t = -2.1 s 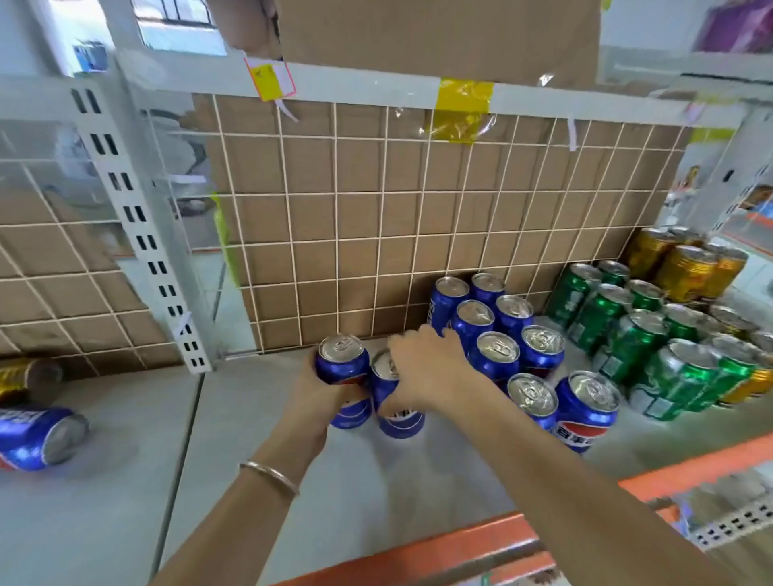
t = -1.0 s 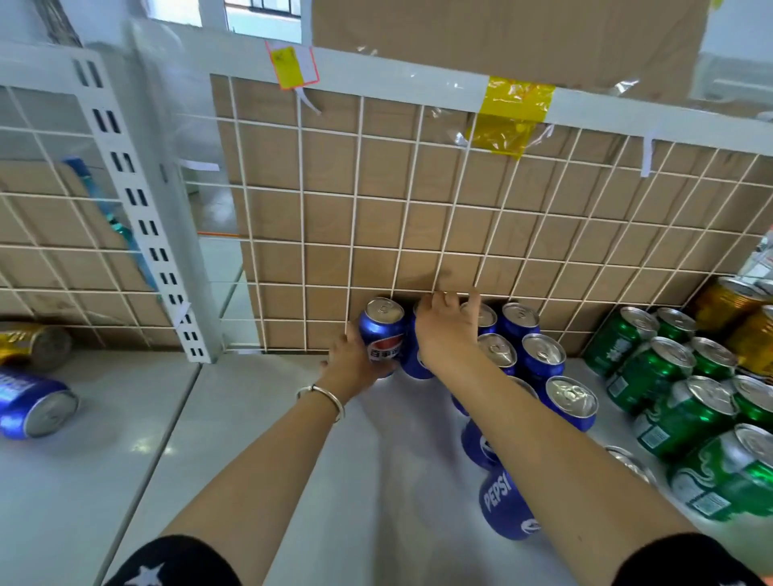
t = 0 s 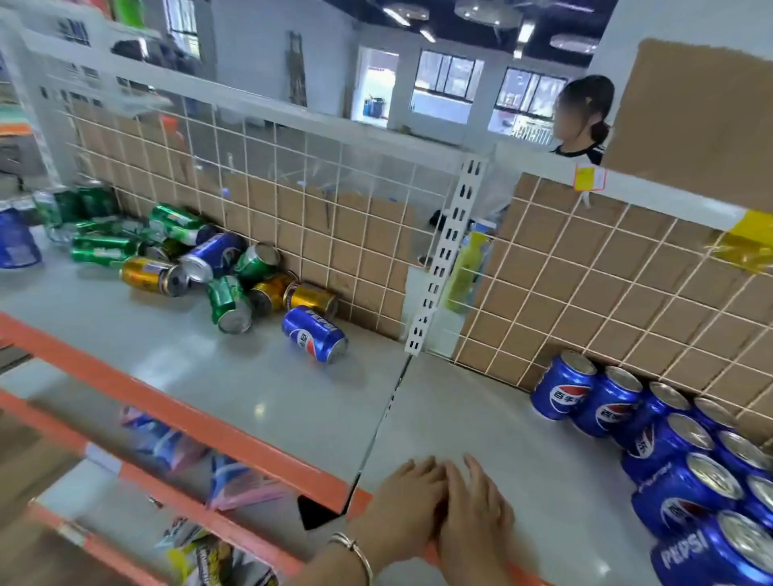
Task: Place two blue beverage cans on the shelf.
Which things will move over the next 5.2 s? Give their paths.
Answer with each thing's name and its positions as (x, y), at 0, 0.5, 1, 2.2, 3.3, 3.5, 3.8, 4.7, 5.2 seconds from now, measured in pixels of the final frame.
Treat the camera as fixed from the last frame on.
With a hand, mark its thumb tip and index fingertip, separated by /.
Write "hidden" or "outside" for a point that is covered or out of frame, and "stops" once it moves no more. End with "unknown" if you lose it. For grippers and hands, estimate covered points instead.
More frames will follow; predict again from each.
blue Pepsi can: (213, 256) (213, 256) (213, 256) (193, 269) (291, 327) (341, 365) (434, 463) (587, 475) (573, 404)
blue Pepsi can: (314, 335) (314, 335) (308, 333) (303, 318) (366, 391) (415, 434) (499, 545) (637, 515) (620, 417)
left hand: (440, 499)/(458, 473) (371, 573)/(373, 505) (227, 317)/(232, 296) (195, 275)/(211, 279) (293, 323)/(344, 352) (341, 355)/(398, 389) (438, 458)/(480, 494) (594, 489)/(585, 470) (573, 430)/(560, 396)
right hand: (441, 503)/(440, 462) (373, 482)/(379, 437) (286, 337)/(316, 312) (269, 323)/(311, 309) (346, 391)/(381, 394) (395, 449)/(448, 435) (445, 581)/(511, 527) (601, 487)/(620, 483) (601, 427)/(637, 403)

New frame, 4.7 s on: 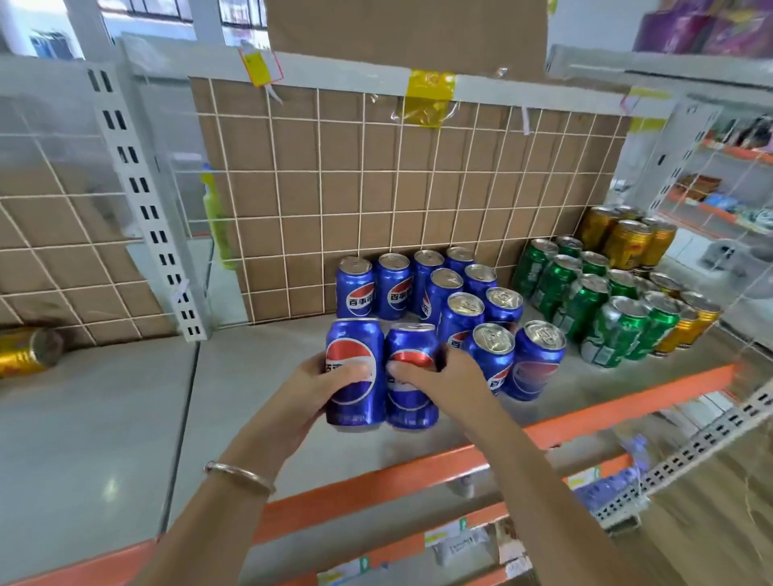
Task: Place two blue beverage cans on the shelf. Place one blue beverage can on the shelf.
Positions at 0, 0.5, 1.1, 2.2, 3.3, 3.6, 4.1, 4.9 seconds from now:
blue Pepsi can: (355, 372) (349, 315) (372, 310) stops
blue Pepsi can: (412, 375) (391, 303) (407, 306) stops
left hand: (374, 376)/(373, 361) (367, 327)/(347, 304) (392, 326)/(352, 290) (327, 509)/(323, 446) outside outside outside outside
right hand: (385, 368)/(403, 353) (384, 313)/(404, 277) (403, 307)/(417, 258) (328, 517)/(314, 472) outside outside outside outside

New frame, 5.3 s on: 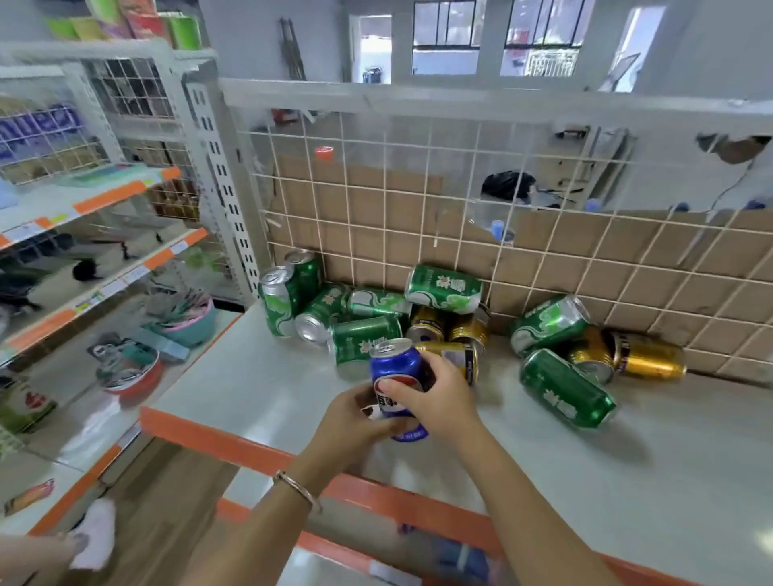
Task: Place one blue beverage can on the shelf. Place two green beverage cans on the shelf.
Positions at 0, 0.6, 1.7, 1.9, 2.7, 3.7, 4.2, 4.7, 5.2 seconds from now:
blue Pepsi can: (400, 388) outside outside outside outside outside stops
left hand: (411, 430)/(403, 394) outside outside outside outside unknown
right hand: (374, 384)/(396, 358) outside outside outside outside outside outside (707, 484)/(675, 444) (572, 428)/(587, 383)

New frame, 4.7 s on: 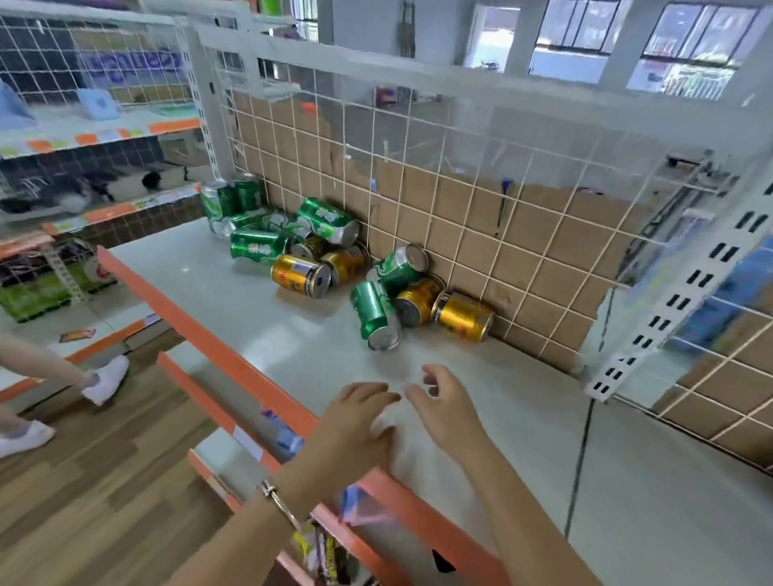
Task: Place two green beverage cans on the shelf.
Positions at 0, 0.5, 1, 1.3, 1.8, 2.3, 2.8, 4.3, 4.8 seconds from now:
green Sprite can: (374, 314) (370, 311) (347, 313) (331, 296) (329, 296) (352, 277) (541, 444) hidden hidden
green Sprite can: (397, 268) (397, 268) (397, 268) (394, 269) (389, 270) (419, 274) (640, 532) hidden hidden
left hand: (395, 434)/(398, 402) (343, 331)/(352, 296) (355, 324)/(363, 313) (337, 292)/(343, 300) (332, 295)/(342, 300) (359, 274)/(374, 279) (574, 443)/(596, 474) unknown
right hand: (403, 384)/(418, 365) (350, 332)/(398, 316) (356, 273)/(362, 295) (392, 259)/(398, 265) (366, 255)/(413, 265) (404, 253)/(421, 251) (652, 487)/(642, 490) unknown

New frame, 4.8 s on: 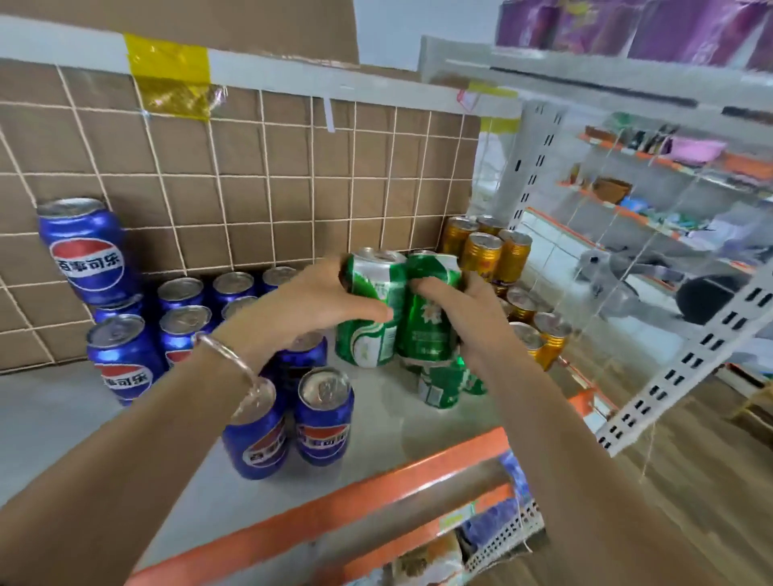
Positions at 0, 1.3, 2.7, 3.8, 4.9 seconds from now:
green Sprite can: (371, 307) (328, 297) (325, 286) stops
green Sprite can: (429, 307) (360, 288) stops
left hand: (395, 325)/(397, 283) (331, 305)/(326, 264) (252, 411)/(252, 389) unknown
right hand: (408, 286)/(426, 275) (363, 294)/(366, 261) (269, 392)/(250, 348) unknown

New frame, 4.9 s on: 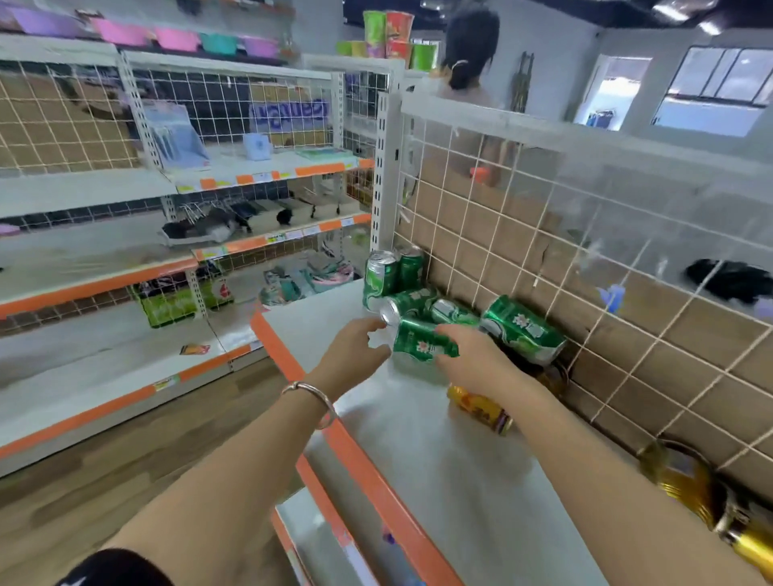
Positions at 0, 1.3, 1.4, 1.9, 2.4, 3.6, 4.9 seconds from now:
green Sprite can: (380, 280) (350, 271) (345, 265) (368, 252) (345, 268) hidden hidden
green Sprite can: (411, 269) (392, 268) (390, 261) (410, 258) (454, 322) hidden hidden
left hand: (384, 348)/(385, 323) (361, 271)/(357, 251) (355, 260)/(349, 244) (380, 233)/(384, 232) (352, 243)/(347, 246) unknown
right hand: (436, 353)/(433, 322) (375, 269)/(401, 244) (372, 258)/(402, 232) (398, 239)/(414, 229) (448, 297)/(463, 289) unknown

